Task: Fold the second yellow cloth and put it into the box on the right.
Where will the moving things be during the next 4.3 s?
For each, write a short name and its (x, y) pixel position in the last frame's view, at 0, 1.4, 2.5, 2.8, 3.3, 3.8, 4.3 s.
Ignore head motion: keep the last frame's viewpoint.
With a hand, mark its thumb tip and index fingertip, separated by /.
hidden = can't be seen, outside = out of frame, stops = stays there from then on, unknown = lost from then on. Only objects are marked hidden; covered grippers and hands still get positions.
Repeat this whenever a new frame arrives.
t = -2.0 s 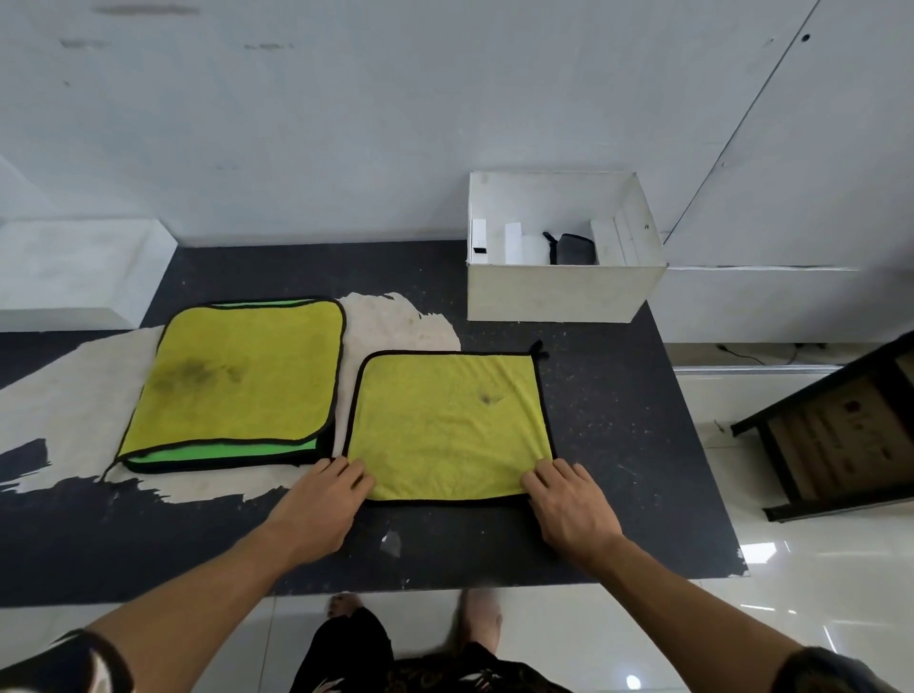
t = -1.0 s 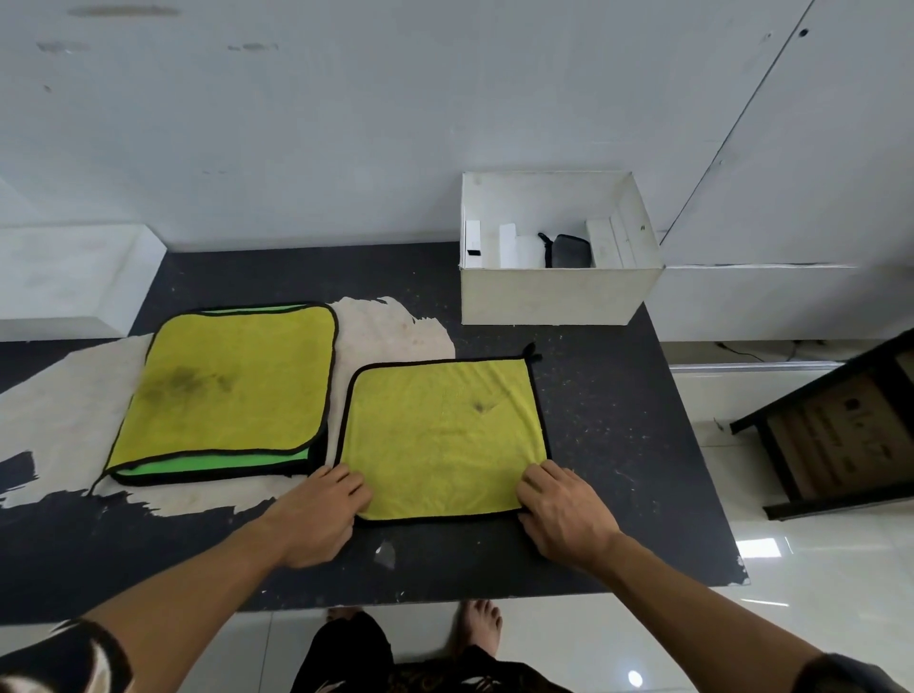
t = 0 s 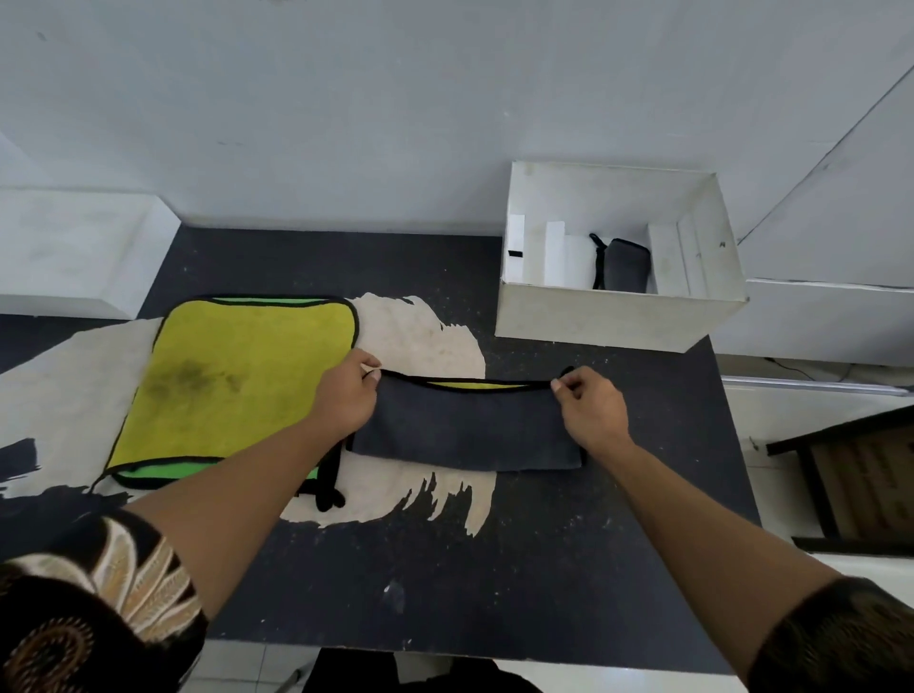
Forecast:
yellow cloth with gray back: (466, 424) (468, 416) (472, 423) (472, 423) (472, 423) (475, 422) (506, 442)
left hand: (373, 370)/(374, 365) (363, 435)/(354, 420) (422, 462)/(400, 409) (409, 454)/(399, 404) (398, 487)/(397, 447) (387, 485)/(399, 435) (467, 448)/(458, 444)
right hand: (556, 380)/(561, 384) (573, 412)/(583, 384) (513, 442)/(537, 397) (523, 429)/(548, 392) (551, 417)/(580, 396) (577, 437)/(589, 443) (593, 443)/(601, 458)

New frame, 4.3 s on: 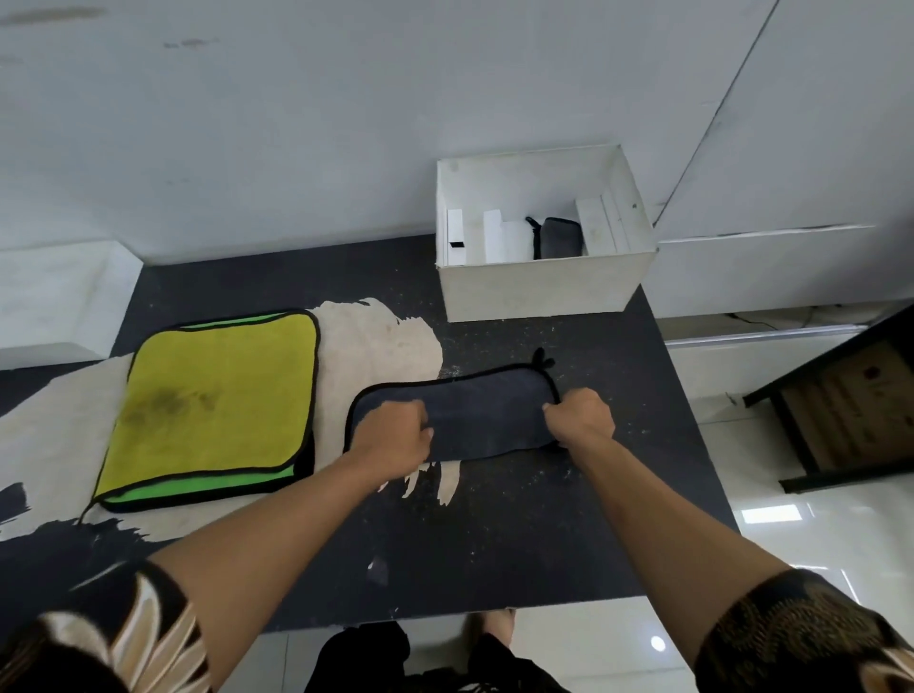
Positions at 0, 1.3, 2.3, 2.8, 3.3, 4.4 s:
yellow cloth with gray back: (464, 414) (409, 407) (395, 419) (399, 423) (451, 431) (454, 447)
left hand: (429, 425)/(422, 424) (369, 394)/(367, 390) (356, 434)/(339, 434) (369, 428)/(344, 423) (447, 405)/(439, 397) (488, 398)/(456, 362)
right hand: (547, 404)/(557, 417) (378, 448)/(376, 432) (434, 419)/(456, 397) (440, 424)/(456, 412) (478, 437)/(492, 433) (479, 432)/(489, 426)

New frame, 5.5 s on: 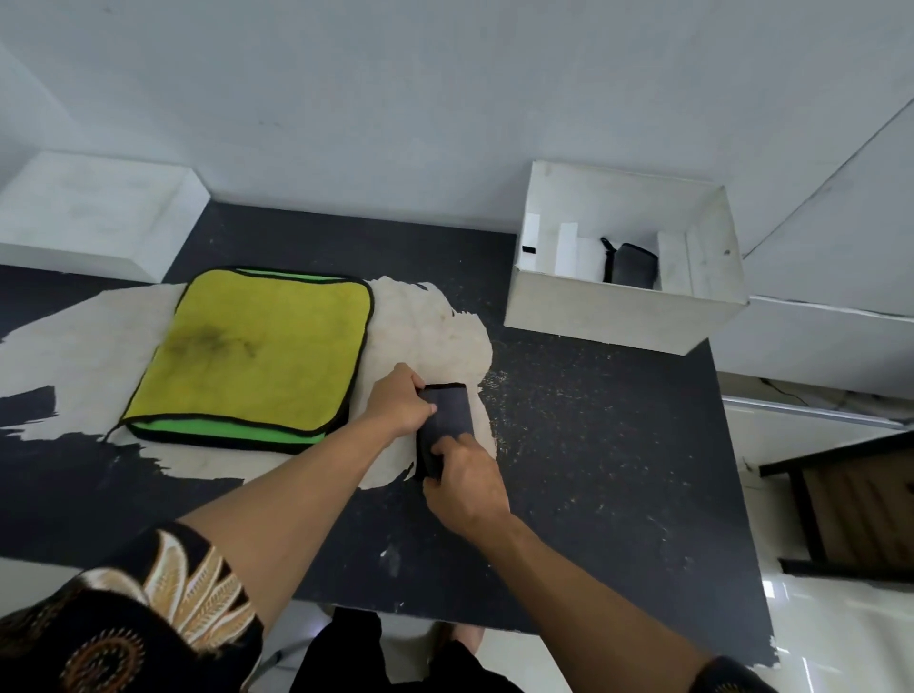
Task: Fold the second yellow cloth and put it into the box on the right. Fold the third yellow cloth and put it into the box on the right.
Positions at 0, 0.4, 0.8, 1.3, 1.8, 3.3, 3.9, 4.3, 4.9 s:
yellow cloth with gray back: (447, 421) (444, 431) (445, 423) (461, 390) (508, 309) (599, 275) (595, 271) (593, 264) (593, 264)
left hand: (433, 405)/(420, 389) (431, 395)/(413, 374) (451, 431)/(430, 435) (457, 387)/(444, 382) (497, 278)/(477, 304) (583, 270)/(577, 267) (582, 257)/(570, 260) (585, 247)/(567, 250) (426, 268)/(413, 233)
right hand: (431, 472)/(435, 444) (468, 429)/(471, 417) (458, 433)/(480, 429) (467, 399)/(467, 407) (507, 294)/(513, 300) (623, 261)/(624, 257) (589, 294)/(597, 302) (606, 276)/(601, 284) (470, 264)/(486, 235)

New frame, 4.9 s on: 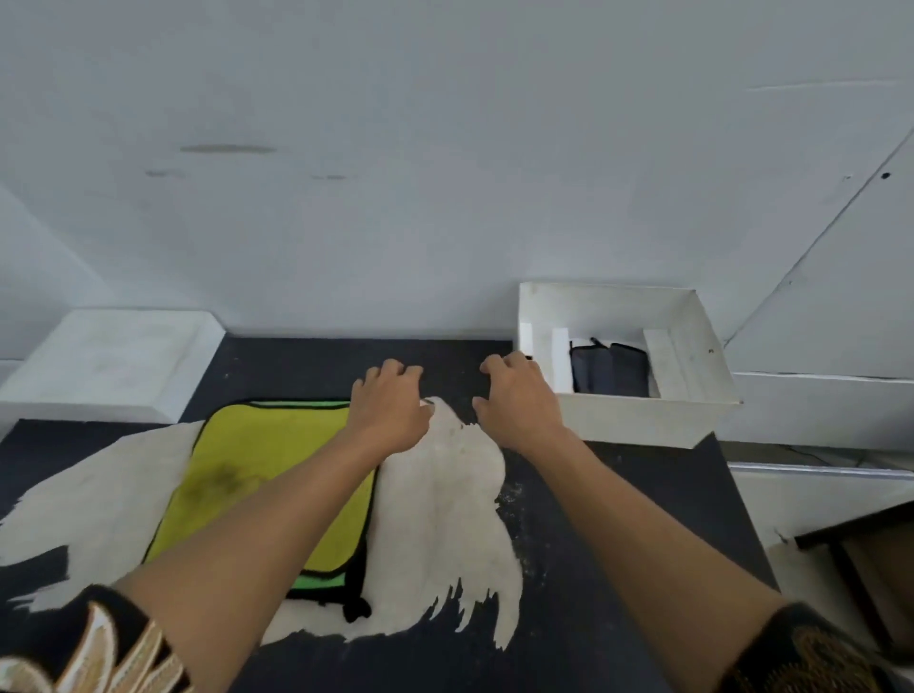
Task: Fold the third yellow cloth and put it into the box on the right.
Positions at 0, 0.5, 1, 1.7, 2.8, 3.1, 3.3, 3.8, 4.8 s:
stained yellow cloth with gray back: (257, 472) (257, 472) (257, 472) (268, 489) (267, 487) (264, 487) (258, 468) (345, 403) (415, 513)
left hand: (434, 400)/(418, 366) (213, 514)/(202, 488) (179, 542)/(177, 521) (164, 544)/(162, 533) (145, 542)/(172, 532) (152, 530)/(165, 527) (141, 487)/(160, 481) (199, 375)/(226, 362) (323, 547)/(282, 533)
right hand: (474, 394)/(486, 364) (329, 514)/(347, 474) (313, 554)/(344, 513) (350, 551)/(356, 531) (342, 554)/(327, 533) (335, 538)/(320, 523) (319, 484)/(314, 486) (462, 404)/(443, 383) (498, 560)/(531, 549)

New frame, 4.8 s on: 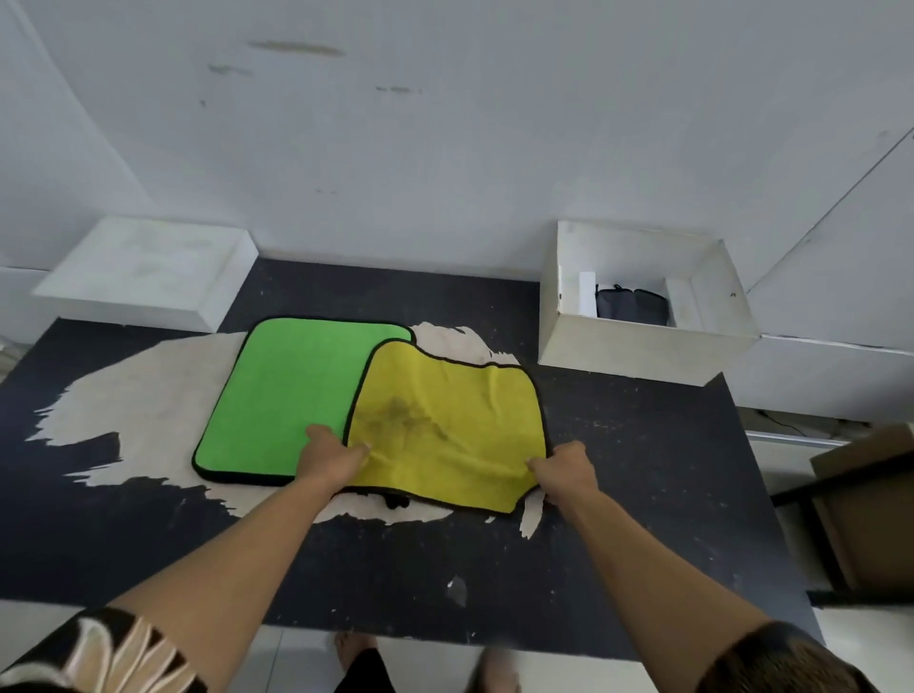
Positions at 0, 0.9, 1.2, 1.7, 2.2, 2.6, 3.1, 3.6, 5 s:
stained yellow cloth with gray back: (447, 426) (516, 468) (516, 468) (516, 468) (516, 468) (516, 468) (527, 469) (531, 459) (528, 444)
left hand: (368, 443)/(327, 432) (463, 472)/(452, 420) (483, 515)/(467, 434) (492, 463)/(468, 394) (487, 554)/(475, 525) (431, 567)/(458, 526) (424, 552)/(448, 541) (438, 484)/(448, 476) (432, 413)/(422, 385)
right hand: (528, 464)/(555, 460) (558, 480)/(585, 435) (539, 497)/(566, 443) (557, 457)/(585, 405) (558, 543)/(562, 510) (604, 558)/(596, 538) (639, 538)/(621, 539) (636, 488)/(631, 482) (625, 413)/(638, 398)

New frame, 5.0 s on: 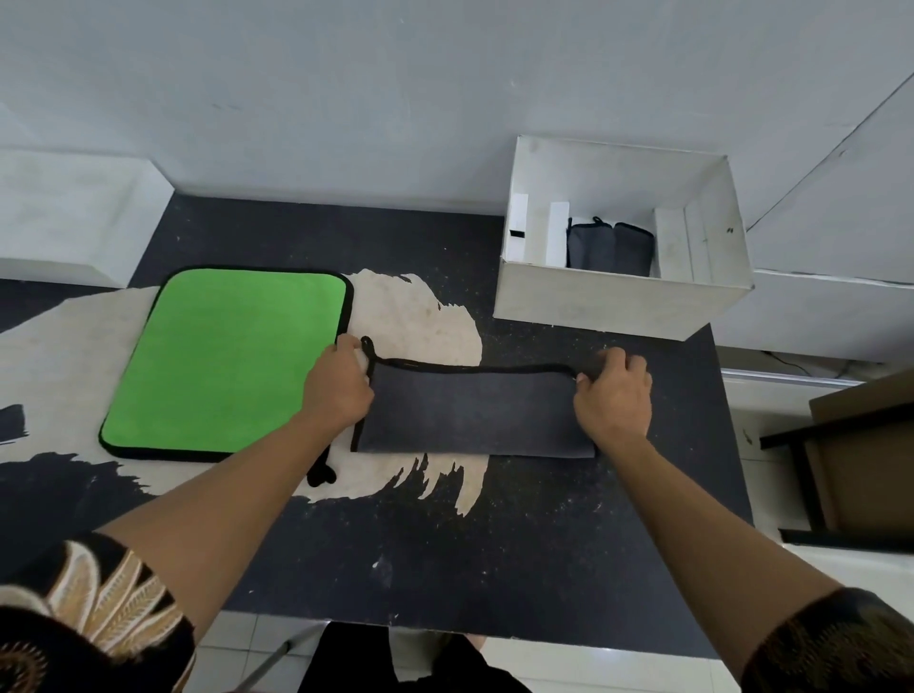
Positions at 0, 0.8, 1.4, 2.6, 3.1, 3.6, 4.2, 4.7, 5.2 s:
stained yellow cloth with gray back: (474, 410) (478, 413) (476, 415) (485, 446) (438, 431) (431, 434) (417, 434) (420, 435) (430, 434)
left hand: (363, 379)/(353, 346) (407, 437)/(390, 388) (369, 445)/(363, 442) (515, 396)/(504, 389) (395, 402)/(391, 406) (387, 404)/(381, 403) (368, 428)/(361, 438) (382, 435)/(360, 392) (425, 461)/(386, 404)
right hand: (584, 376)/(602, 357) (531, 435)/(563, 392) (586, 441)/(599, 456) (514, 458)/(520, 446) (390, 468)/(391, 449) (388, 481)/(371, 458) (447, 452)/(451, 420) (443, 449)/(454, 417) (451, 455)/(469, 423)

